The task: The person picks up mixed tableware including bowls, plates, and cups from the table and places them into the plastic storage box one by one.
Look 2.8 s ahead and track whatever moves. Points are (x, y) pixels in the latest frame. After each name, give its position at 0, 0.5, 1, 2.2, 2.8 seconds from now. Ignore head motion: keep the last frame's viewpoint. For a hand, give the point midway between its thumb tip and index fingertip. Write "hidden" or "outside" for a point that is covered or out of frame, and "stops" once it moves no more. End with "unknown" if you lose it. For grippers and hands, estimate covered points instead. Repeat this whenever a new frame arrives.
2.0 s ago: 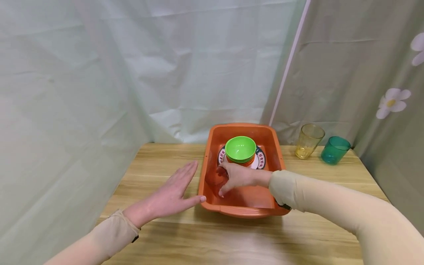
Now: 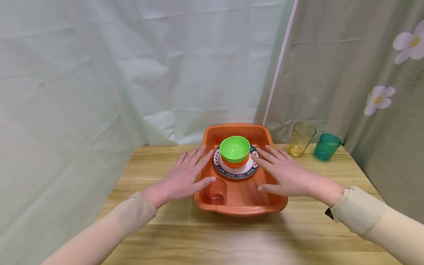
left hand: (206, 164) (214, 169) (225, 170) (275, 182) (276, 186)

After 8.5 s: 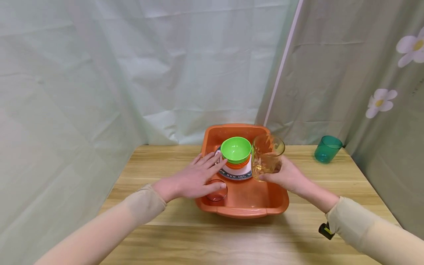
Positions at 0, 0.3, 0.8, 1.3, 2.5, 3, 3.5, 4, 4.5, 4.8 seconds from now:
tall translucent yellow cup: (266, 157) (255, 159) (248, 159) (246, 161) (246, 163) (250, 164) (250, 164) (252, 164) (256, 171) (258, 171)
left hand: (219, 173) (217, 170) (233, 156) (237, 155) (241, 160) (245, 160) (244, 159) (246, 160) (251, 166) (252, 167)
right hand: (254, 168) (243, 170) (236, 170) (233, 174) (235, 177) (242, 174) (257, 172) (270, 182) (275, 191) (277, 195)

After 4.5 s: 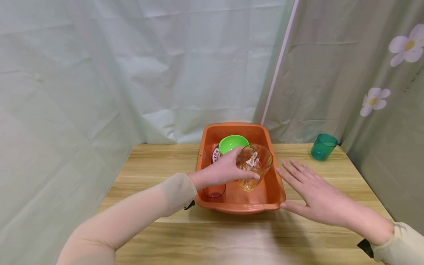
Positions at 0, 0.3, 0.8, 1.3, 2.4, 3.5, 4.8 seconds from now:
tall translucent yellow cup: (253, 167) (255, 168) (257, 178) (260, 182) (265, 184) stops
left hand: (248, 163) (250, 164) (251, 174) (255, 181) (255, 185) (239, 166) unknown
right hand: (272, 187) (273, 191) (274, 198) (274, 203) (275, 205) (283, 195) (294, 168)

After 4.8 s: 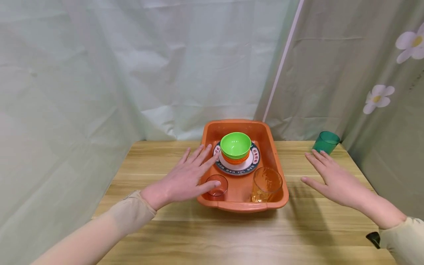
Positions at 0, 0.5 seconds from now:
right hand: (298, 167) (314, 158)

